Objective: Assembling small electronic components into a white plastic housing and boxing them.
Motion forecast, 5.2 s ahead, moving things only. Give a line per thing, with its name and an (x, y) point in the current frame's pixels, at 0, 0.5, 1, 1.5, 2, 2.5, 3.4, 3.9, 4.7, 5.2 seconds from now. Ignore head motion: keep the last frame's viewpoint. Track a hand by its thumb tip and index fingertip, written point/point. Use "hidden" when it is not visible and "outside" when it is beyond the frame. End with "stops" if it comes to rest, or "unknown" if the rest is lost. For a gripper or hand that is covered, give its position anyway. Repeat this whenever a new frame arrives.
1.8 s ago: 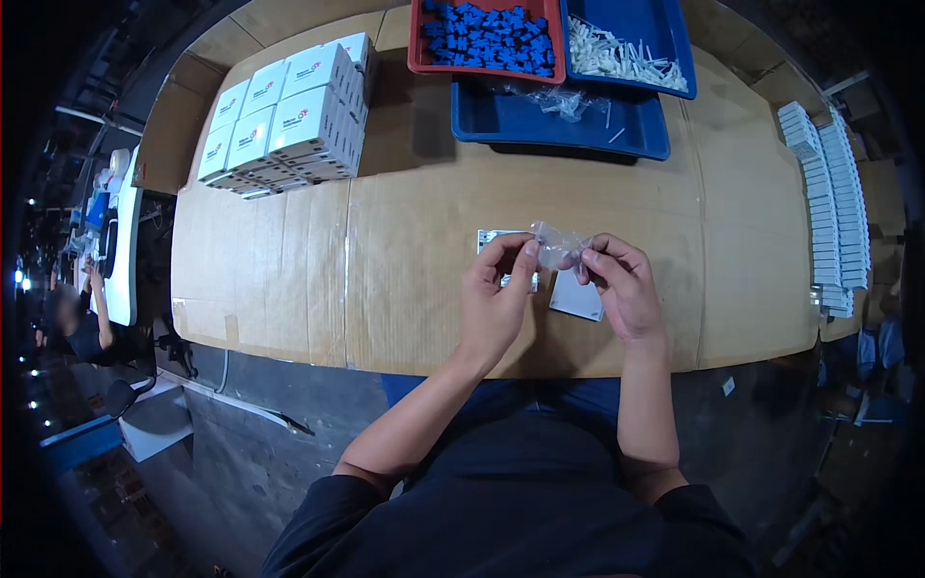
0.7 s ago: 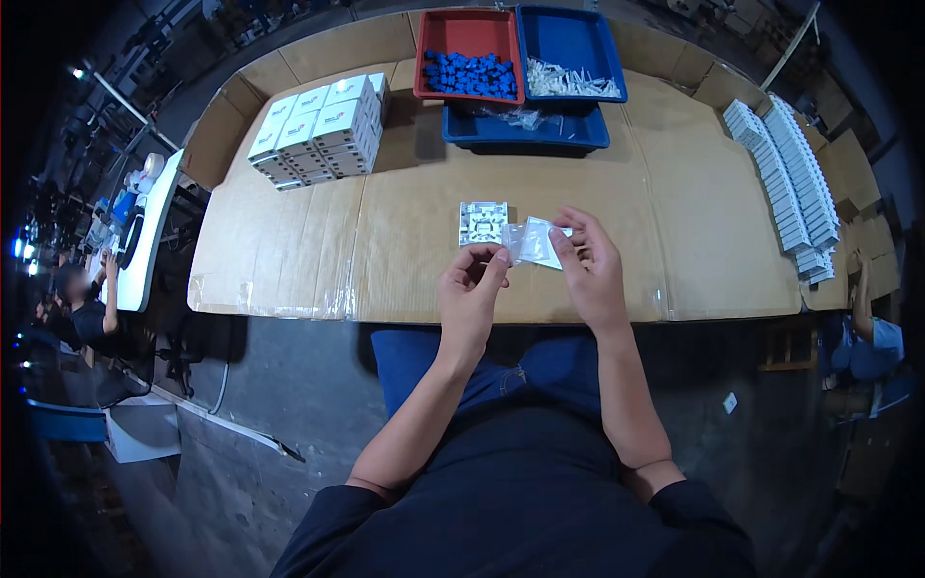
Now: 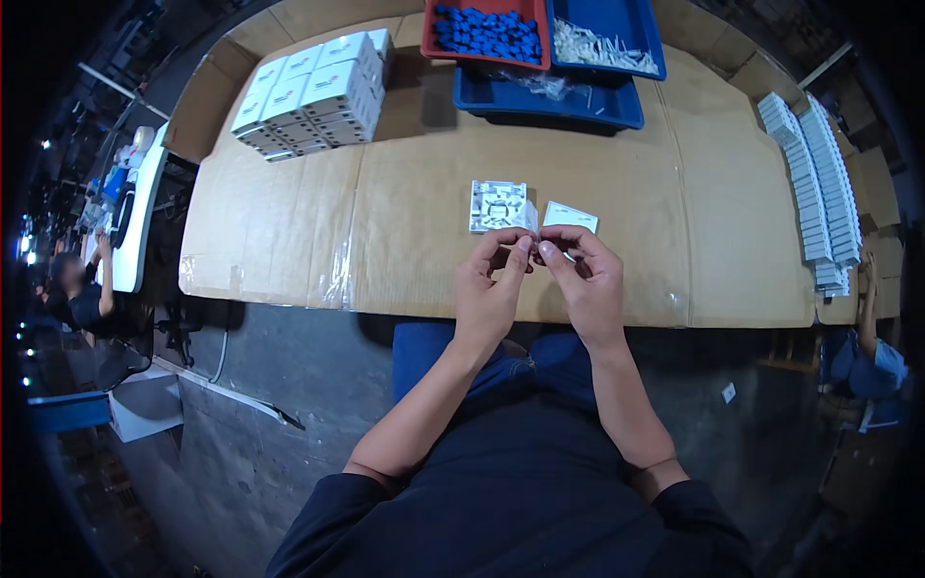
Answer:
small clear plastic bag: (529, 221) (531, 221) (544, 222) (539, 238) (536, 252) (520, 257) (541, 294) (530, 276) stops
left hand: (527, 244)/(532, 238) (544, 248)/(539, 237) (546, 249)/(542, 246) (520, 227)/(538, 232) (535, 277)/(539, 223) (538, 273)/(531, 235) (540, 263)/(558, 290) (513, 242)/(548, 264) stops
right hand: (545, 248)/(542, 235) (550, 237)/(548, 232) (559, 239)/(563, 229) (554, 247)/(550, 237) (546, 254)/(547, 243) (550, 251)/(546, 249) (596, 224)/(571, 235) (637, 64)/(632, 58) (617, 62)/(615, 60) (620, 61)/(619, 59)

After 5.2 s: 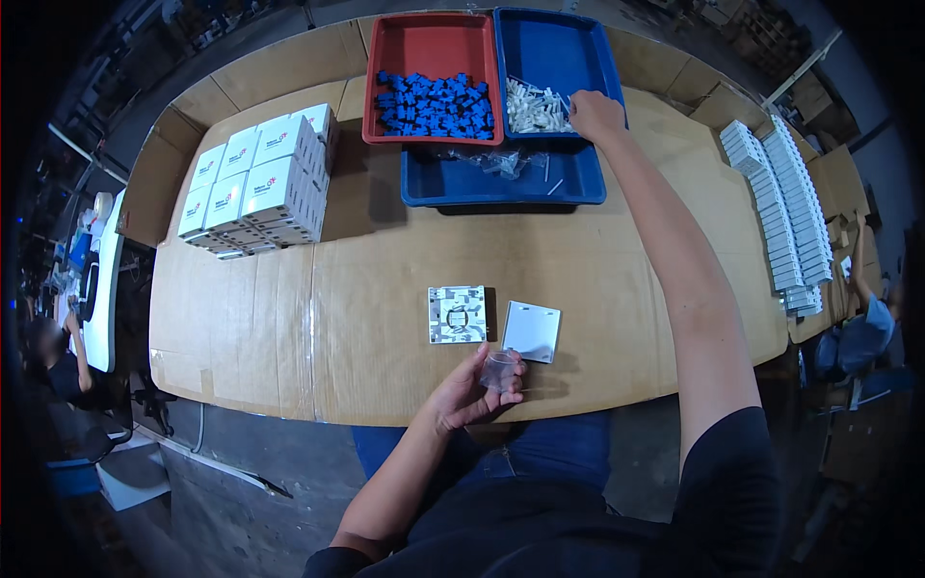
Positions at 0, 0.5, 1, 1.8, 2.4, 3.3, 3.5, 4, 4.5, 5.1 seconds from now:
small metal screw: hidden hidden (604, 110) (509, 363) hidden hidden hidden hidden hidden hidden
small white plastic piece: hidden hidden hidden hidden hidden hidden (567, 128) (568, 133) (528, 347) (506, 359)
right hand: (576, 115)/(575, 112) (568, 116)/(578, 105) (614, 98)/(606, 90) (518, 361)/(514, 357) (503, 362)/(498, 350) (568, 136)/(561, 124) (571, 129)/(566, 121) (574, 133)/(571, 134) (535, 350)/(531, 341) (513, 366)/(509, 364)

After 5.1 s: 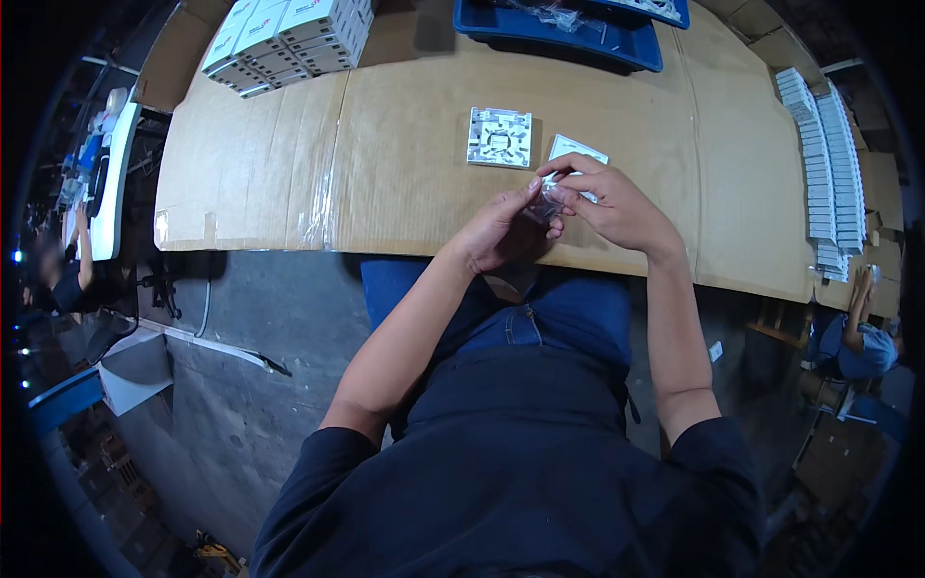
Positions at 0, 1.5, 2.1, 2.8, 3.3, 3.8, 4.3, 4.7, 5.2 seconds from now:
small metal screw: hidden hidden hidden hidden outside (657, 64) (573, 183) (554, 200) hidden
right hand: (558, 194)/(552, 195) (548, 205)/(539, 208) (647, 31)/(643, 28) outside outside (640, 67)/(633, 65) (577, 189)/(577, 181) (567, 205)/(562, 198) (559, 198)/(549, 198)

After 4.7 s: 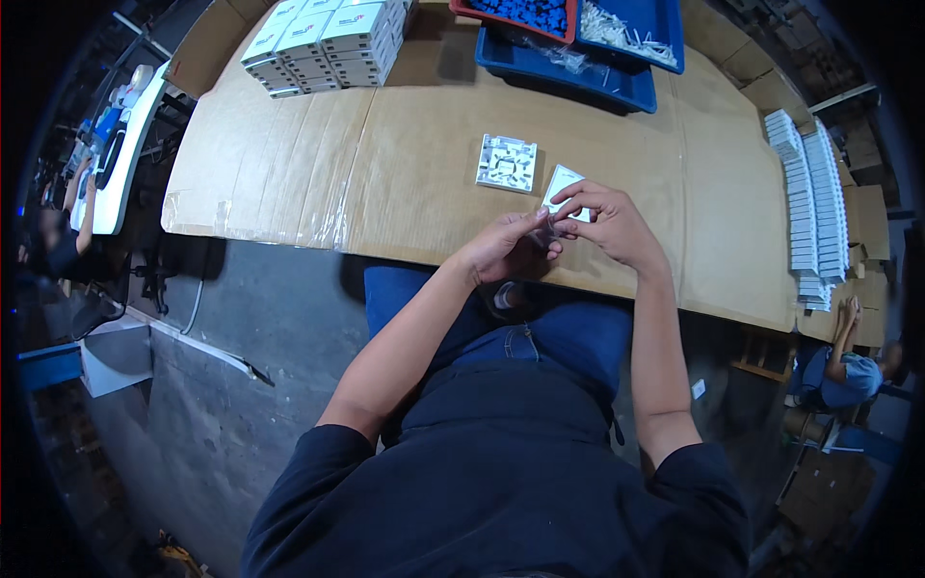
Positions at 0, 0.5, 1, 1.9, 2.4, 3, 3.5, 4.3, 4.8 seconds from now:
small white plastic piece: hidden hidden hidden hidden (661, 40) (578, 199) (552, 219) hidden hidden
right hand: (562, 226)/(558, 220) (556, 220)/(546, 220) (584, 185)/(576, 186) (616, 43)/(616, 32) (659, 36)/(665, 36) (582, 200)/(583, 191) (562, 224)/(555, 220) (597, 148)/(588, 149) (598, 38)/(599, 40)

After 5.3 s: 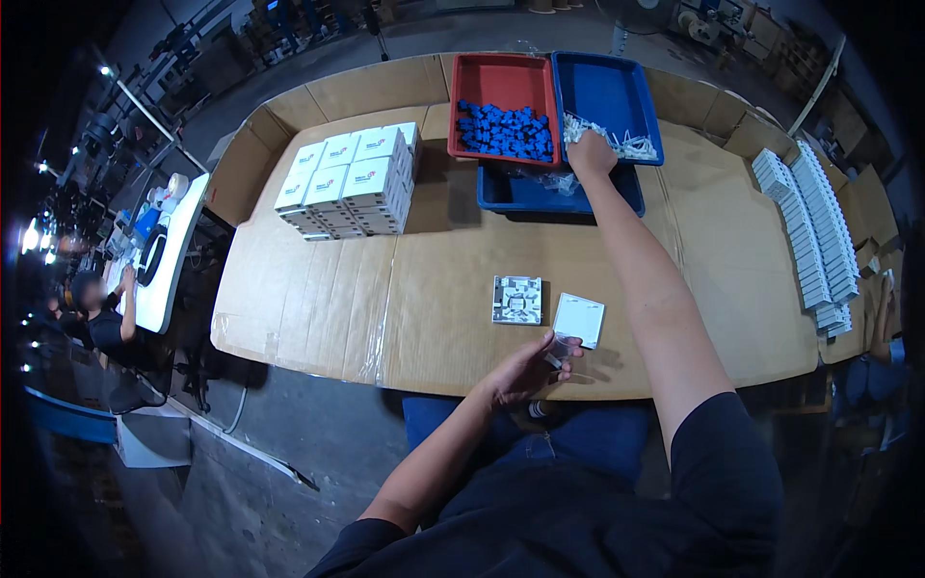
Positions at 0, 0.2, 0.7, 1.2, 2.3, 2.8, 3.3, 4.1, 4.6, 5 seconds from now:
small clear plastic bag: (558, 351) (557, 349) (553, 346) (544, 333) (553, 341) stops
thin white plastic stick: hidden hidden (628, 170) (566, 307) hidden hidden hidden hidden hidden hidden
left hand: (549, 330)/(577, 341) (549, 331)/(578, 340) (535, 326)/(567, 335) (527, 313)/(558, 318) (547, 340)/(564, 353) (549, 340)/(551, 331) (547, 338)/(546, 331) (547, 337)/(545, 330) (551, 341)/(550, 336) (549, 342)/(547, 339)
right hand: (575, 144)/(582, 144) (579, 139)/(586, 142) (631, 168)/(631, 152) (579, 302)/(577, 294) (569, 343)/(570, 338) (568, 338)/(572, 312) (570, 332)/(565, 325) (564, 336)/(561, 331) stops

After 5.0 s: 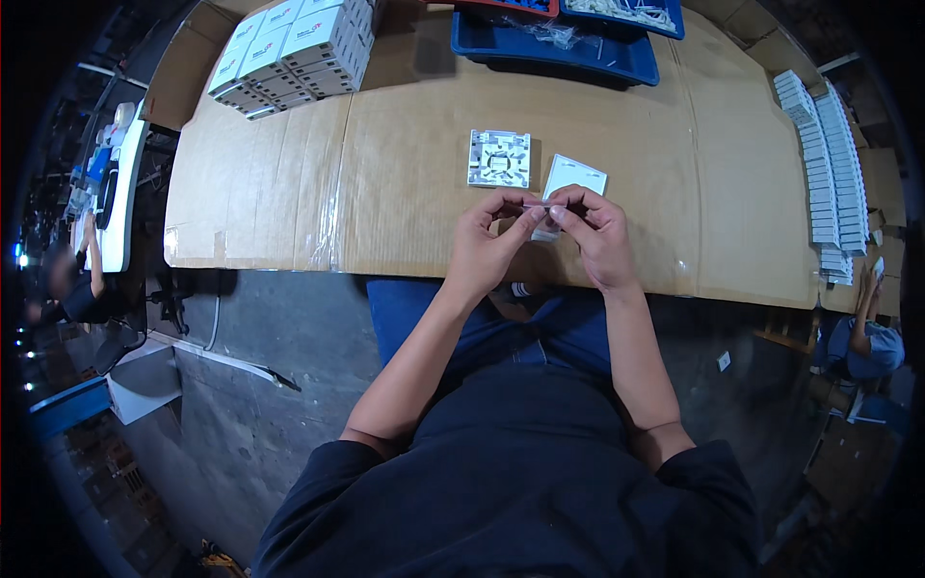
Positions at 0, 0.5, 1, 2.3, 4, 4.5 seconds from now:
small clear plastic bag: (545, 220) (529, 220) (539, 212) (537, 209) (502, 165) (501, 166)
left hand: (539, 213)/(536, 210) (502, 191)/(521, 201) (522, 209)/(523, 198) (521, 214)/(522, 192) (480, 172)/(484, 161) (488, 206)/(482, 174)
right hand: (557, 211)/(551, 207) (552, 225)/(548, 215) (551, 222)/(550, 193) (541, 216)/(544, 186) (520, 173)/(523, 165) (518, 158)/(525, 157)

